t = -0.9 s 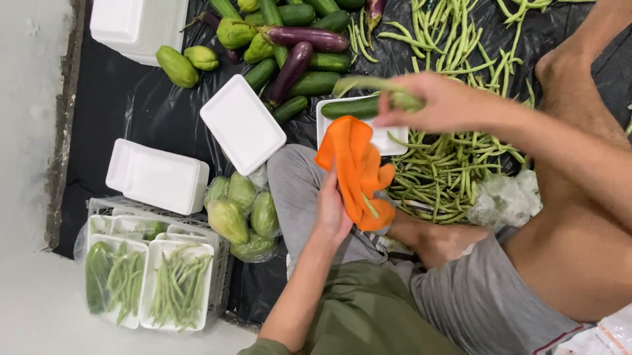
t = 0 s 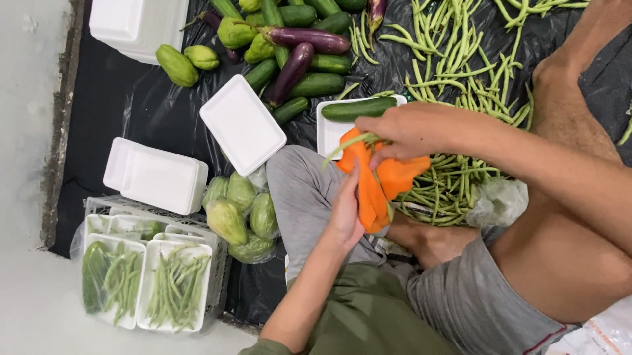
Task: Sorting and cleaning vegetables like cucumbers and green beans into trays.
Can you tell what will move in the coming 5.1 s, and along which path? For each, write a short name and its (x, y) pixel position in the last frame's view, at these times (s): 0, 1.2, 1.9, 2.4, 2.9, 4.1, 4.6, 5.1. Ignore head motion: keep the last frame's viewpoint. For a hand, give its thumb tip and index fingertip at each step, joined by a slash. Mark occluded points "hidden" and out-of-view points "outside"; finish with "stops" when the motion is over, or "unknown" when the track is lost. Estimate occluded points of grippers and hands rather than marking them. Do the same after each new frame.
orange cloth: (377, 179) (372, 229) (372, 229) (372, 229) (372, 229) (327, 177) (360, 184) (369, 201)
bunch of green beans: (363, 139) (370, 133) (398, 89) (403, 93) (400, 92) (385, 111) (360, 137) (382, 135)
single green bean: (389, 211) (366, 169) (400, 141) (397, 139) (395, 117) (372, 161) (372, 157) (372, 152)
left hand: (356, 166)/(370, 159) (369, 186)/(354, 150) (360, 138)/(363, 129) (383, 164)/(407, 140) (399, 135)/(393, 132) (297, 182)/(296, 194) (334, 174)/(358, 162) (364, 179)/(379, 174)
right hand: (376, 159)/(357, 131) (366, 150)/(367, 151) (395, 109)/(407, 104) (405, 114)/(413, 107) (404, 118)/(409, 108) (375, 147)/(376, 142) (359, 170)/(356, 163) (386, 146)/(372, 150)

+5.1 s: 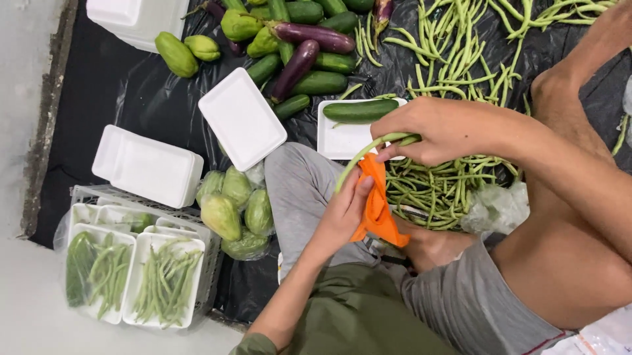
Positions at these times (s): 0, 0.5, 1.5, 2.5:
orange cloth: (375, 202) (357, 203) (358, 195) (396, 183)
bunch of green beans: (387, 139) (403, 111) (378, 115) (374, 130)
single green bean: (381, 155) (381, 151) (362, 149) hidden
left hand: (367, 181)/(380, 178) (348, 199)/(355, 200) (352, 182)/(350, 148) (353, 164)/(354, 144)
right hand: (391, 151)/(376, 153) (404, 126)/(417, 125) (369, 128)/(390, 148) (371, 134)/(362, 148)

